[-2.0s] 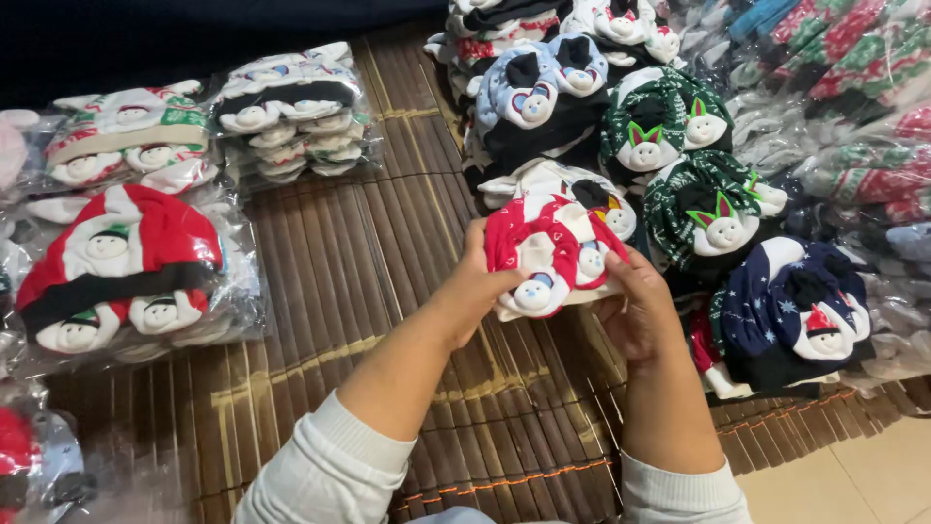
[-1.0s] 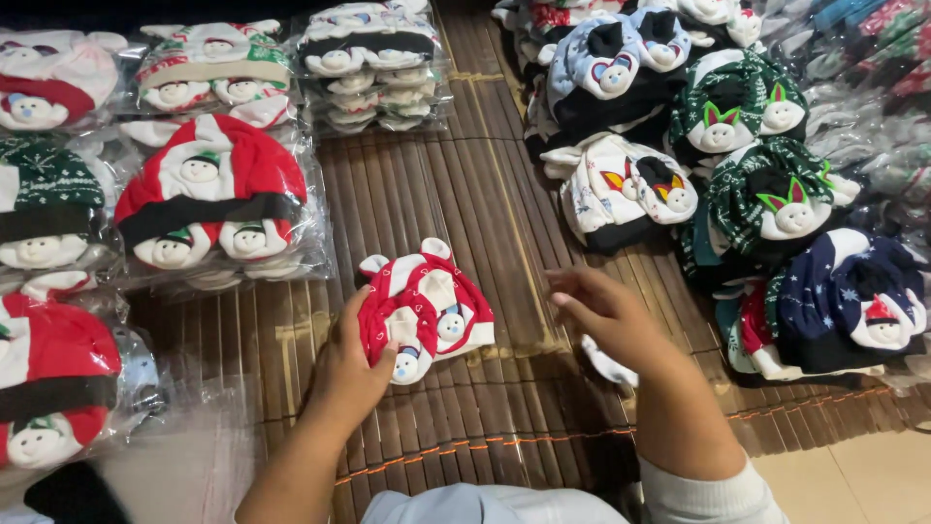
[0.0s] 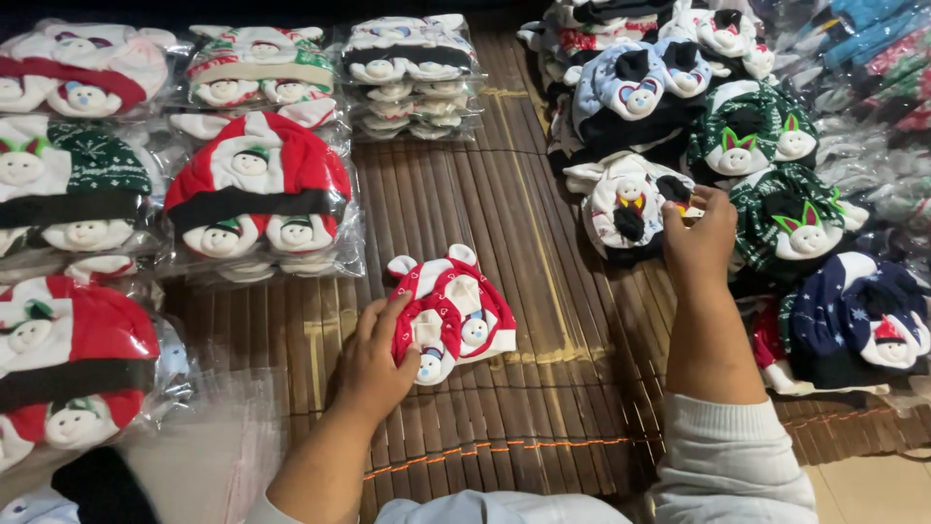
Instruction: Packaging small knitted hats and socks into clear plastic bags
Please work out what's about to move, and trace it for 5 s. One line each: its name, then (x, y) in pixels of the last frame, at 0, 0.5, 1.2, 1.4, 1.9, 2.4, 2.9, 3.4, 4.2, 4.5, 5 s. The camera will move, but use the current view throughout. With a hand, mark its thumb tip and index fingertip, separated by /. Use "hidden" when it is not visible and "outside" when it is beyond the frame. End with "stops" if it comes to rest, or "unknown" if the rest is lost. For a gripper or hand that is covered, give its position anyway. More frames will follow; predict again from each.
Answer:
red and white hat with ears: (454, 303) (446, 295) (489, 305) (488, 321) (488, 321) (488, 321) (485, 317) (489, 318) (501, 315) (494, 298) (496, 313)
red baby sock with face: (425, 344) (433, 339) (474, 346) (443, 328) (403, 322) (397, 330) stops
red baby sock with face: (471, 316) (475, 314) (522, 312) (507, 310) (565, 298) (572, 311) (579, 309) stops
left hand: (414, 352)/(410, 298) (420, 347)/(418, 306) (480, 377)/(478, 320) (436, 345)/(437, 305) (401, 373)/(402, 333) (458, 349)/(462, 309) (447, 270)/(435, 260) (450, 247)/(450, 231) (506, 245)/(502, 234) (528, 329)/(524, 298) (492, 355)/(504, 340)
right hand: (668, 204)/(698, 189) (487, 332)/(501, 306) (517, 376)/(508, 318) (520, 358)/(505, 320) (598, 304)/(594, 290) (563, 363)/(562, 330) (508, 364)/(503, 352) (511, 368)/(510, 360) (517, 365)/(515, 358) (553, 364)/(549, 333) (573, 351)/(567, 309)

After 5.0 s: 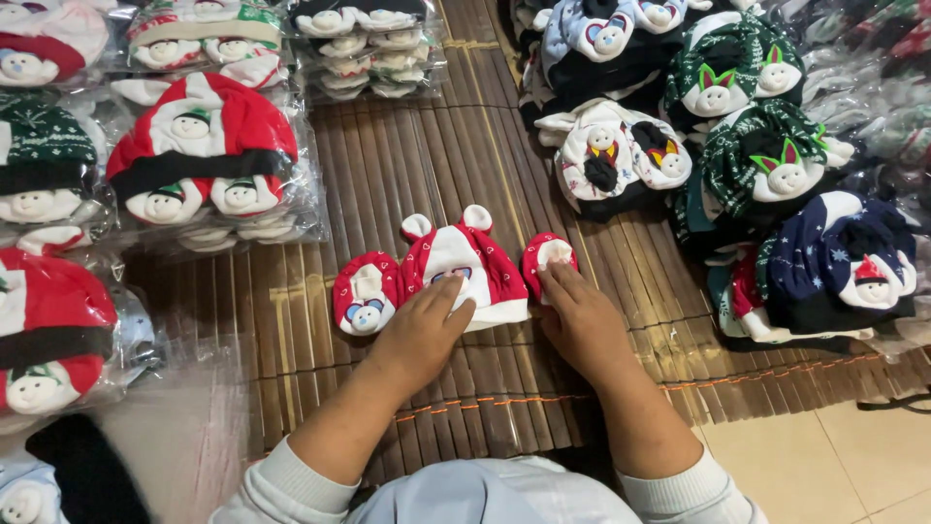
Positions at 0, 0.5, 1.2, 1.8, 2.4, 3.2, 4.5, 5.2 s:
red and white hat with ears: (461, 272) (456, 272) (463, 267) (463, 267) (460, 268) (484, 264) (458, 263) (454, 267)
red baby sock with face: (367, 294) (367, 294) (367, 294) (367, 294) (367, 294) (388, 267) (435, 322) (428, 330)
red baby sock with face: (550, 262) (544, 269) (515, 298) (491, 322) (489, 322) stops
left hand: (461, 316)/(472, 300) (441, 286)/(458, 256) (472, 291)/(489, 263) (467, 301)/(483, 276) (434, 315)/(450, 290) (461, 323)/(457, 302) (423, 297)/(421, 290) (419, 317)/(421, 307)
right hand: (547, 312)/(538, 268) (553, 315)/(552, 270) (494, 325)/(494, 316) (514, 335)/(494, 318) (433, 349)/(420, 319) (412, 274)/(399, 246) (446, 343)/(430, 314) (434, 343)/(420, 326)

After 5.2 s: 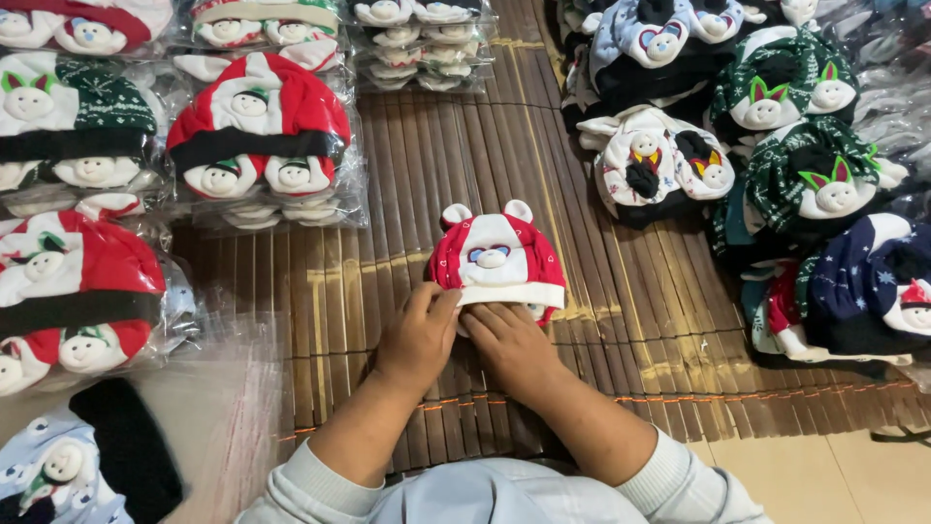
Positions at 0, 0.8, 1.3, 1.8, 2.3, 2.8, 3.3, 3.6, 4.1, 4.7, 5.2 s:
red and white hat with ears: (496, 259) (494, 261) (501, 260) (501, 262) (504, 260) (502, 257) (497, 260) (495, 262) (491, 263) (487, 270) (484, 276)
red baby sock with face: (465, 320) (482, 322) (486, 319) (488, 318) (490, 317) (492, 313) (474, 326) stops
left hand: (456, 307)/(459, 297) (463, 316)/(464, 305) (498, 328)/(502, 318) (521, 318)/(519, 322) (497, 319)/(499, 318) (496, 325)/(495, 309) (451, 305)/(460, 298) (471, 302)/(461, 285) (489, 270)/(479, 221) (484, 270)/(479, 220) (276, 389)/(225, 371)
right hand: (472, 333)/(459, 315) (548, 316)/(543, 304) (551, 308)/(550, 301) (550, 307)/(553, 302) (547, 313)/(543, 303) (549, 309)/(546, 302) (553, 314)/(545, 306) (558, 325)/(550, 307) (499, 263)/(489, 233) (490, 266)/(486, 231) (493, 271)/(493, 234)

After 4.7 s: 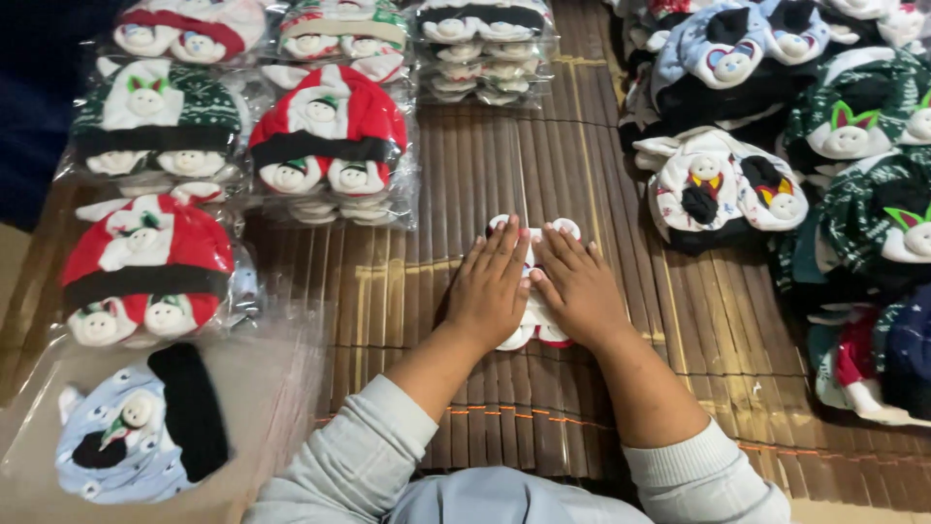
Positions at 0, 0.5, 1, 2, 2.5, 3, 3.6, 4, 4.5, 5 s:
red and white hat with ears: (531, 281) (527, 286) (527, 286) (527, 286) (527, 286) (534, 281) (559, 286) (594, 294) (576, 286) (573, 277)
red baby sock with face: (514, 336) (514, 336) (514, 336) (514, 336) (511, 335) (508, 335) (546, 344) (591, 355) (580, 357) hidden
red baby sock with face: (554, 335) (554, 335) (554, 335) (554, 335) (554, 335) (560, 335) (596, 334) (638, 340) hidden hidden
clear plastic bag: hidden (188, 423) (188, 423) (214, 414) (370, 371) (380, 331) (417, 332) (444, 333) (456, 327) (454, 327)
left hand: (528, 280)/(528, 231) (323, 371)/(281, 348) (266, 406)/(256, 390) (277, 402)/(253, 380) (383, 374)/(363, 326) (451, 348)/(449, 299) (446, 357)/(493, 298) (489, 369)/(521, 316) (529, 358)/(562, 318) (545, 329)/(549, 332)
right hand: (534, 277)/(534, 242) (537, 283)/(541, 246) (540, 276)/(539, 250) (324, 354)/(314, 371) (484, 340)/(481, 350) (570, 300)/(609, 298) (599, 297)/(614, 272) (624, 295)/(652, 274) (622, 277)/(625, 261) (561, 342)/(561, 299)

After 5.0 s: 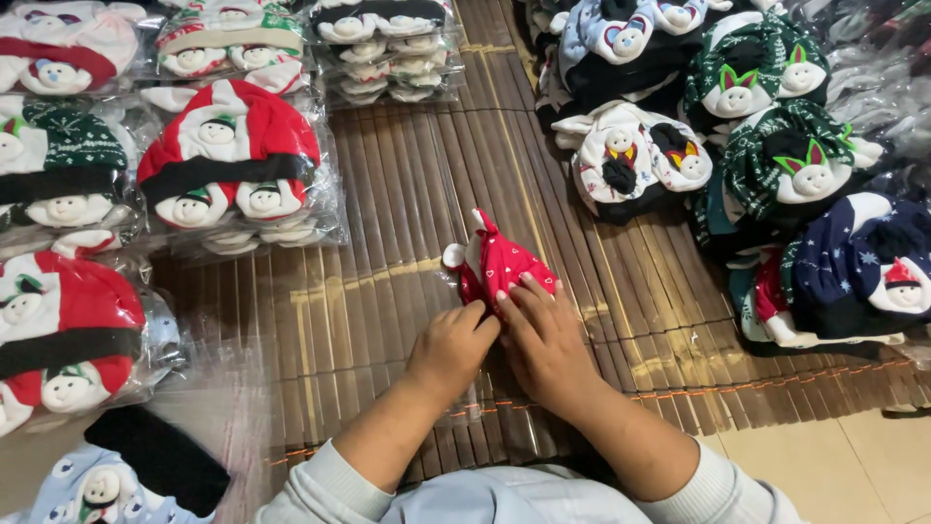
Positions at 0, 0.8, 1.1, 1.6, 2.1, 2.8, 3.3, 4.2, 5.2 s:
red and white hat with ears: (503, 269) (563, 249) (588, 241) (567, 243) (568, 244) (579, 243) (525, 341) (529, 289) (495, 278)
clear plastic bag: (400, 338) (405, 341) (463, 265) (448, 231) (447, 232) (440, 224) (450, 210) (463, 237) (468, 260)
left hand: (490, 324)/(495, 325) (512, 364)/(500, 314) (535, 371)/(530, 330) (491, 329)/(488, 288) (478, 304)/(465, 297) (458, 295)/(459, 285) (454, 293)/(461, 262) (486, 286)/(484, 254) (506, 325)/(521, 297)
right hand: (506, 334)/(497, 293) (587, 312)/(594, 256) (607, 298)/(622, 250) (590, 299)/(600, 252) (589, 301)/(599, 256) (602, 296)/(619, 253) (592, 386)/(571, 320) (545, 328)/(570, 290) (523, 352)/(529, 310)

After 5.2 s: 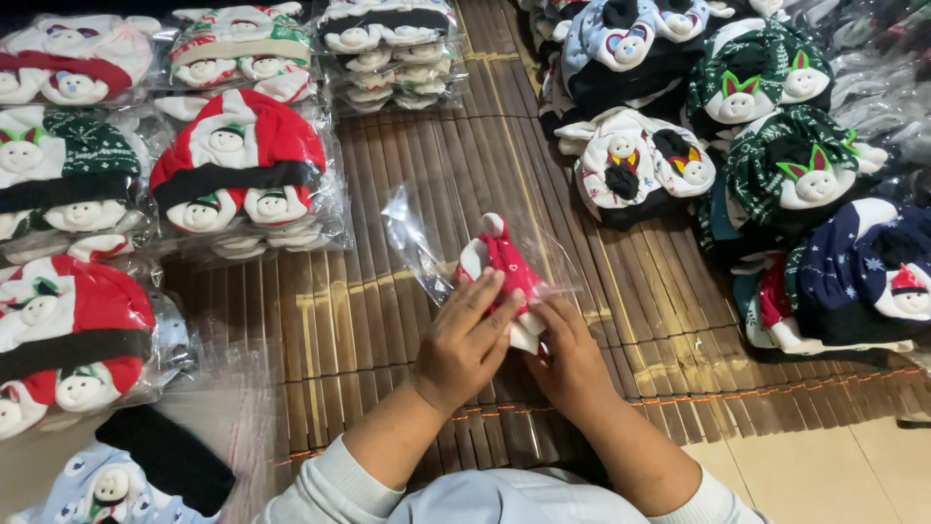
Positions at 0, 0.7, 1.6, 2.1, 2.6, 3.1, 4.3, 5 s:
red and white hat with ears: (499, 274) (498, 243) (473, 231) (473, 241) (465, 227) (459, 216) (460, 213) (472, 235)
red baby sock with face: hidden hidden hidden hidden hidden hidden (462, 267) (455, 289)
red baby sock with face: hidden hidden hidden hidden hidden hidden (503, 238) (506, 278)
clear plastic bag: (473, 255) (479, 237) (471, 236) (472, 237) (470, 233) (463, 231) (484, 254) (483, 279)
left hand: (510, 320)/(526, 291) (548, 351)/(560, 318) (519, 336)/(540, 309) (519, 338)/(540, 315) (523, 338)/(540, 312) (522, 336)/(542, 311) (432, 299)/(397, 259) (409, 303)/(397, 265)
right hand: (527, 348)/(533, 305) (521, 303)/(543, 261) (476, 290)/(523, 236) (492, 324)/(484, 276) (461, 304)/(457, 255) (460, 290)/(447, 250) (590, 237)/(589, 230) (567, 297)/(578, 306)

